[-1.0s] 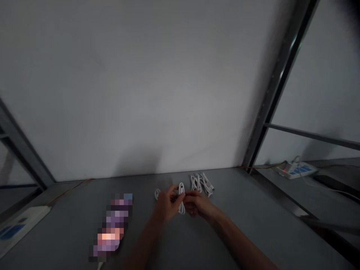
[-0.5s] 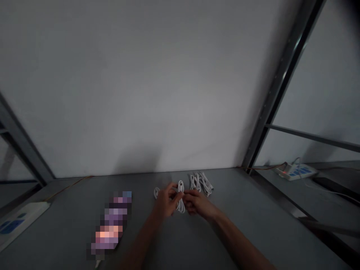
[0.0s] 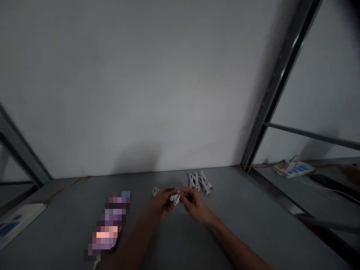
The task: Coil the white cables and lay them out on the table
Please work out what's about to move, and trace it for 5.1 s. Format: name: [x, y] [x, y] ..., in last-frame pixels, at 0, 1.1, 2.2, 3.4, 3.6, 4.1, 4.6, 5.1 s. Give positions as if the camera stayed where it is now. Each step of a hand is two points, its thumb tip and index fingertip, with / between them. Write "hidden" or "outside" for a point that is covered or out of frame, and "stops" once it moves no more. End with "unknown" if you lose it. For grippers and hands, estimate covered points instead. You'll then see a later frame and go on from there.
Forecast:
white charging cable: [175, 198] [175, 199] [174, 202] [176, 192] [176, 192] [176, 193] [176, 193] [174, 190]
left hand: [177, 188]/[177, 193] [176, 190]/[177, 192] [180, 188]/[174, 202] [179, 189]/[178, 189] [178, 188]/[178, 190] [178, 188]/[178, 190] [178, 192]/[177, 191] [180, 193]/[180, 186]
right hand: [177, 193]/[181, 203] [177, 195]/[179, 205] [175, 197]/[179, 207] [179, 190]/[184, 199] [179, 192]/[183, 198] [179, 193]/[178, 196] [178, 192]/[179, 194] [180, 192]/[178, 191]

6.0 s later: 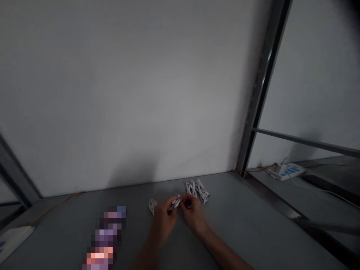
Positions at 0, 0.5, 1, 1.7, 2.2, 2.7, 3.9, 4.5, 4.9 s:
white charging cable: [175, 203] [175, 207] [178, 207] [178, 213] [179, 213] [179, 213] [175, 204] stops
left hand: [178, 204]/[180, 199] [177, 207]/[180, 203] [176, 212]/[179, 220] [173, 212]/[175, 221] [174, 210]/[179, 212] [171, 212]/[174, 211] [166, 209]/[171, 209] [168, 208]/[172, 210] unknown
right hand: [181, 201]/[179, 202] [182, 206]/[179, 207] [184, 209]/[181, 210] [186, 209]/[183, 213] [186, 212]/[186, 212] [187, 210]/[185, 213] [181, 205]/[186, 212] [181, 209]/[186, 212] [186, 214]/[185, 216]

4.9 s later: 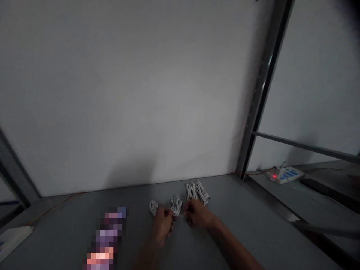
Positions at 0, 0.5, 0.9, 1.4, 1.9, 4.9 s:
white charging cable: [176, 206] [176, 205] [177, 208] [185, 220] [183, 225] [183, 225]
right hand: [187, 216]/[186, 218] [199, 211]/[195, 213] [191, 199]/[189, 201] [180, 198]/[176, 199] [188, 203]/[184, 205] unknown

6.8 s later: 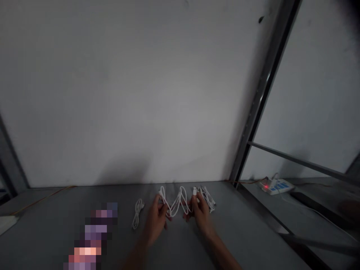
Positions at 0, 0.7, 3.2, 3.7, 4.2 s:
white charging cable: [175, 203] [178, 206] [176, 209] [173, 208] [176, 212]
left hand: [170, 202]/[166, 203] [177, 205]/[176, 210] unknown
right hand: [192, 195]/[190, 200] [183, 207]/[180, 205] [178, 212]/[179, 219] [182, 202]/[186, 206] [180, 213]/[186, 214]

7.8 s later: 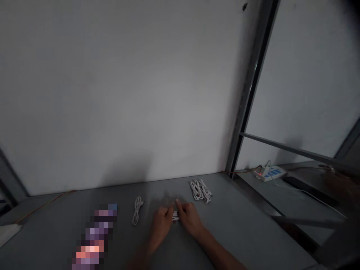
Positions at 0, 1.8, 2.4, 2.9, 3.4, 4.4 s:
white charging cable: [175, 216] [168, 197] [170, 197] [172, 197] stops
right hand: [175, 200]/[179, 221] [172, 196]/[170, 199] [169, 199]/[170, 205] [169, 199]/[170, 207] stops

